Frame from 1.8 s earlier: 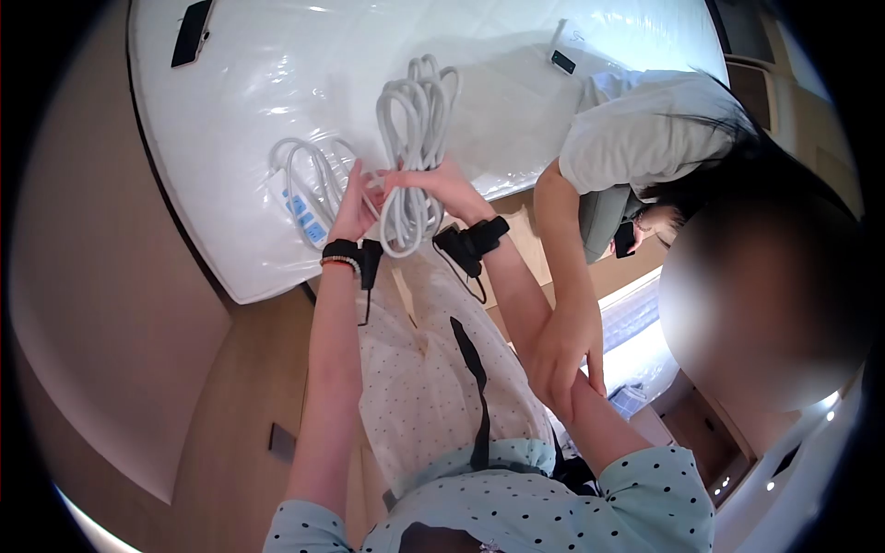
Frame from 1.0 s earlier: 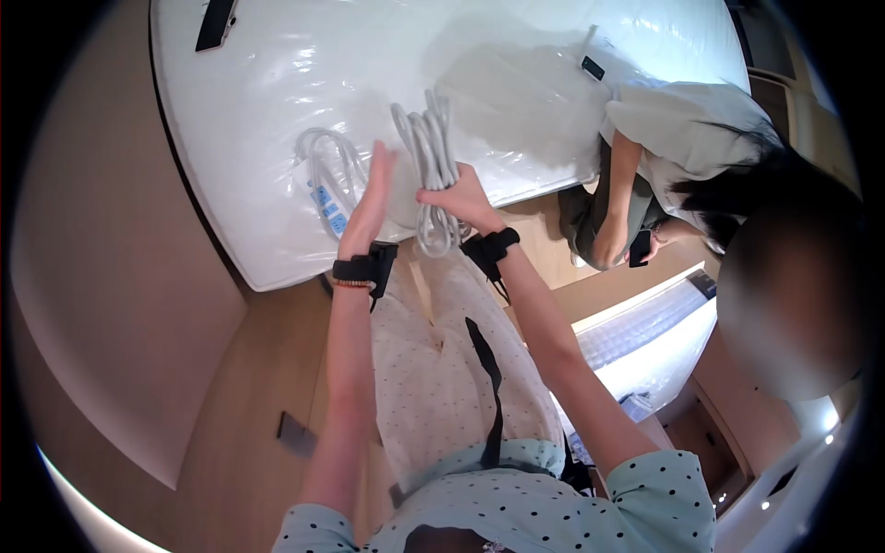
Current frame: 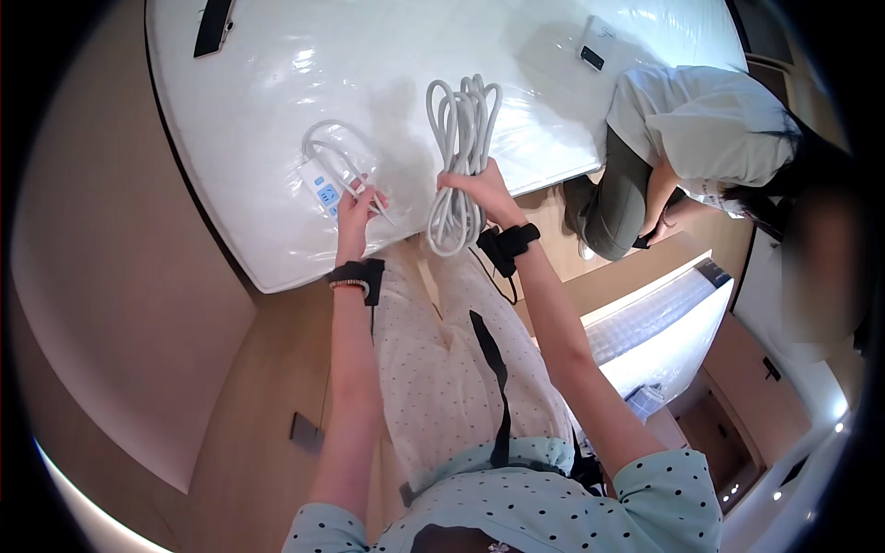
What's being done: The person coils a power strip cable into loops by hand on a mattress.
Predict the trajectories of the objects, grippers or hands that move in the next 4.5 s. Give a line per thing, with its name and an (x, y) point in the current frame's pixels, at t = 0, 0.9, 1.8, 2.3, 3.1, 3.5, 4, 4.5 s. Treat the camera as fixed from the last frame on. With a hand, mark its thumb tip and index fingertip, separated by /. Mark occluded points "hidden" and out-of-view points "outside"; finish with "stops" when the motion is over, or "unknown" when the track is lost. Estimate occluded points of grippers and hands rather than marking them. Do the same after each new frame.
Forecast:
white power strip with long grey cable: (449, 166) (456, 178) (414, 179) (435, 173) (378, 178) (340, 173) (335, 165) (329, 174)
left hand: (370, 186)/(369, 179) (356, 183)/(335, 184) (408, 183)/(403, 170) (365, 202)/(339, 195) (376, 200)/(371, 180) (335, 188)/(307, 185) (345, 212)/(322, 199) (411, 194)/(400, 182)
right hand: (442, 179)/(447, 174) (456, 166)/(455, 163) (411, 188)/(417, 180) (425, 185)/(425, 183) (364, 175)/(386, 168) (401, 162)/(411, 154) (428, 171)/(437, 165) (458, 186)/(462, 191)

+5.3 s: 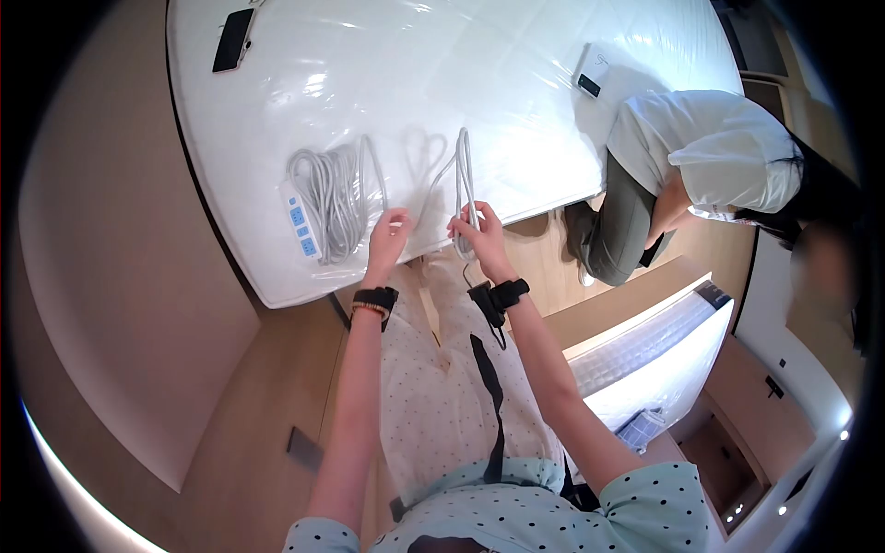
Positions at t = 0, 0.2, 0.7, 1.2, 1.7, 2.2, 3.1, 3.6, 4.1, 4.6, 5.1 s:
white power strip with long grey cable: (343, 200) (345, 201) (340, 202) (342, 201) (335, 205) (332, 207) (332, 193) (365, 198) (367, 202) (368, 205) (383, 206)
left hand: (410, 222)/(404, 210) (423, 213)/(422, 206) (437, 221)/(443, 223) (383, 211)/(365, 204) (401, 206)/(407, 205) (385, 226)/(376, 213) (354, 214)/(337, 210) (388, 232)/(378, 211) (397, 227)/(393, 226) (406, 237)/(399, 221) (402, 225)/(400, 211)
right hand: (453, 220)/(462, 213) (444, 237)/(454, 226) (443, 212)/(450, 215) (452, 239)/(442, 232) (444, 225)/(447, 222) (431, 227)/(430, 226) (482, 199)/(486, 190) (448, 217)/(452, 211) (422, 226)/(425, 224) (422, 222)/(426, 216) (458, 211)/(456, 209)

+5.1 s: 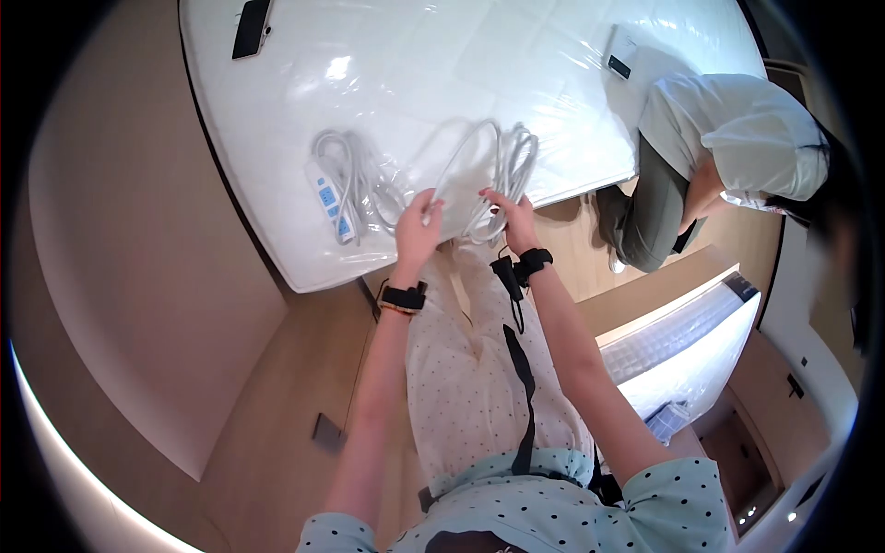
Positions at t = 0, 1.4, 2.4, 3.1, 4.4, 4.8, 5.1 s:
white power strip with long grey cable: (415, 187) (457, 194) (491, 198) (539, 202) (434, 189) (456, 190) (502, 188)
left hand: (435, 205)/(432, 191) (447, 228)/(450, 225) (406, 204)/(392, 201) (347, 200)/(355, 216) (442, 226)/(435, 195) (373, 219)/(361, 208) (397, 204)/(387, 214)
right hand: (492, 191)/(490, 189) (474, 209)/(462, 197) (491, 206)/(486, 200) (544, 205)/(540, 188) (439, 206)/(441, 197) (456, 203)/(459, 200) (501, 197)/(493, 184)

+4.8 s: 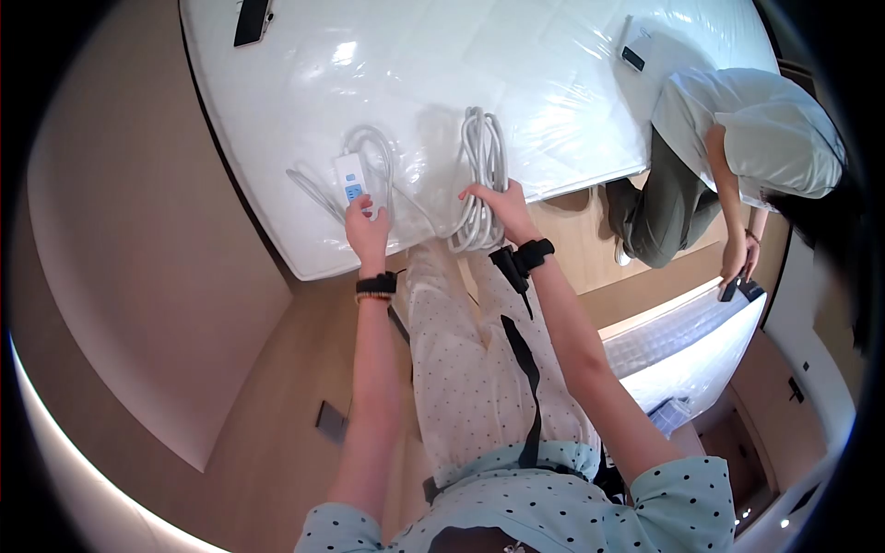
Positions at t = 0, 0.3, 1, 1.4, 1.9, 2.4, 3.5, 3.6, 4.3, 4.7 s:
white power strip with long grey cable: (470, 180) (517, 179) (512, 176) (422, 186) (446, 188) (469, 191) (502, 190) (491, 191) (455, 195) (417, 165)
left hand: (385, 207)/(372, 196) (409, 192)/(399, 202) (375, 202)/(353, 211) (406, 202)/(413, 214) (437, 216)/(444, 219) (387, 205)/(393, 221) (359, 227)/(363, 230) (364, 232)/(361, 236) (387, 223)/(370, 218) (386, 176)/(394, 179)
right hand: (470, 193)/(473, 190) (517, 188)/(509, 175) (511, 197)/(514, 186) (432, 217)/(432, 197) (446, 197)/(444, 190) (470, 206)/(461, 199) (496, 201)/(488, 190) (487, 205)/(486, 191) (455, 208)/(453, 204) (416, 194)/(424, 167)

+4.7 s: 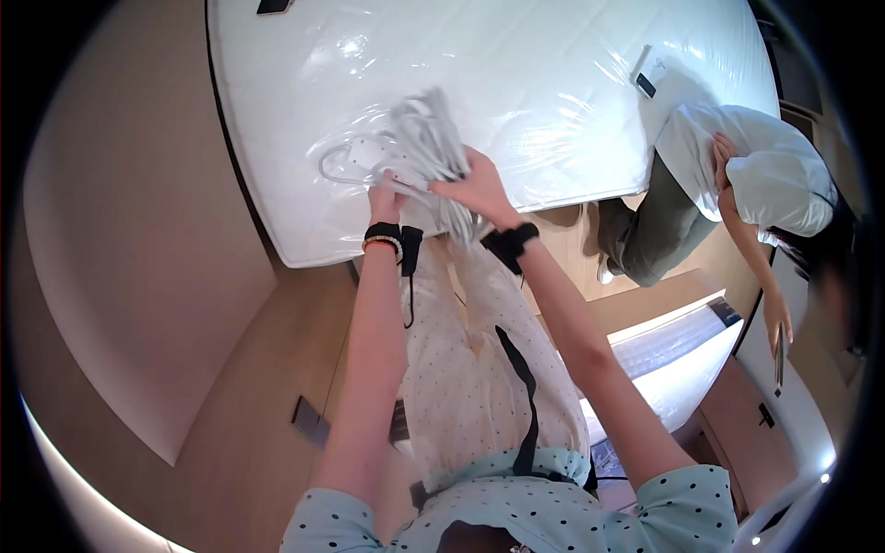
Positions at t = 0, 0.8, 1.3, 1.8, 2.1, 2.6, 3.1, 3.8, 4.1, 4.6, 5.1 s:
white power strip with long grey cable: (426, 159) (452, 143) (513, 118) (510, 124) (510, 124) (510, 124) (510, 124) (510, 124) (510, 124) (508, 115) (481, 109)
left hand: (391, 167)/(397, 171) (431, 145)/(418, 140) (406, 185)/(374, 154) (345, 411)/(338, 408) (324, 360)/(334, 367) (249, 330)/(253, 337) (229, 282)/(223, 288) (286, 73)/(280, 79) (402, 31)/(405, 27) (499, 113)/(491, 110) (491, 103)/(501, 73)
right hand: (431, 185)/(441, 160) (459, 157)/(459, 144) (515, 128)/(575, 128) (502, 137)/(556, 123) (576, 221)/(608, 207) (599, 424)/(601, 416) (569, 458)/(568, 453) (572, 375)/(572, 369) (548, 280)/(553, 275) (510, 112)/(525, 147) (487, 113)/(460, 122)

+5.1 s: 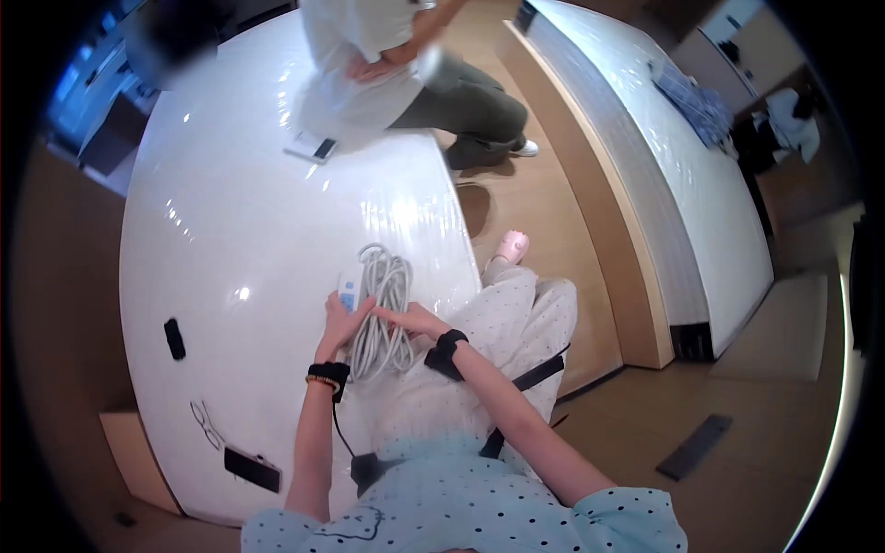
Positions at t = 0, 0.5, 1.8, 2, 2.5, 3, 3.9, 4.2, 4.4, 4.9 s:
white power strip with long grey cable: (378, 307) (376, 312) (372, 305) (347, 305) (345, 293) (353, 298) (352, 303) (356, 298) (361, 304) (350, 302)
left hand: (370, 301)/(340, 290) (357, 305)/(337, 292) (349, 318)/(339, 297) (327, 325)/(313, 308) (365, 324)/(364, 312) (399, 311)/(404, 313) (400, 311)/(400, 307) (380, 301)/(384, 295) (435, 341)/(439, 324) (404, 316)/(398, 302)
right hand: (379, 308)/(391, 328) (391, 309)/(388, 309) (420, 276)/(418, 271) (473, 252)/(469, 245) (383, 284)/(409, 263) (398, 289)/(389, 298) (443, 280)/(438, 286) (445, 265)/(440, 269) (414, 291)/(414, 298) (434, 323)/(423, 320)

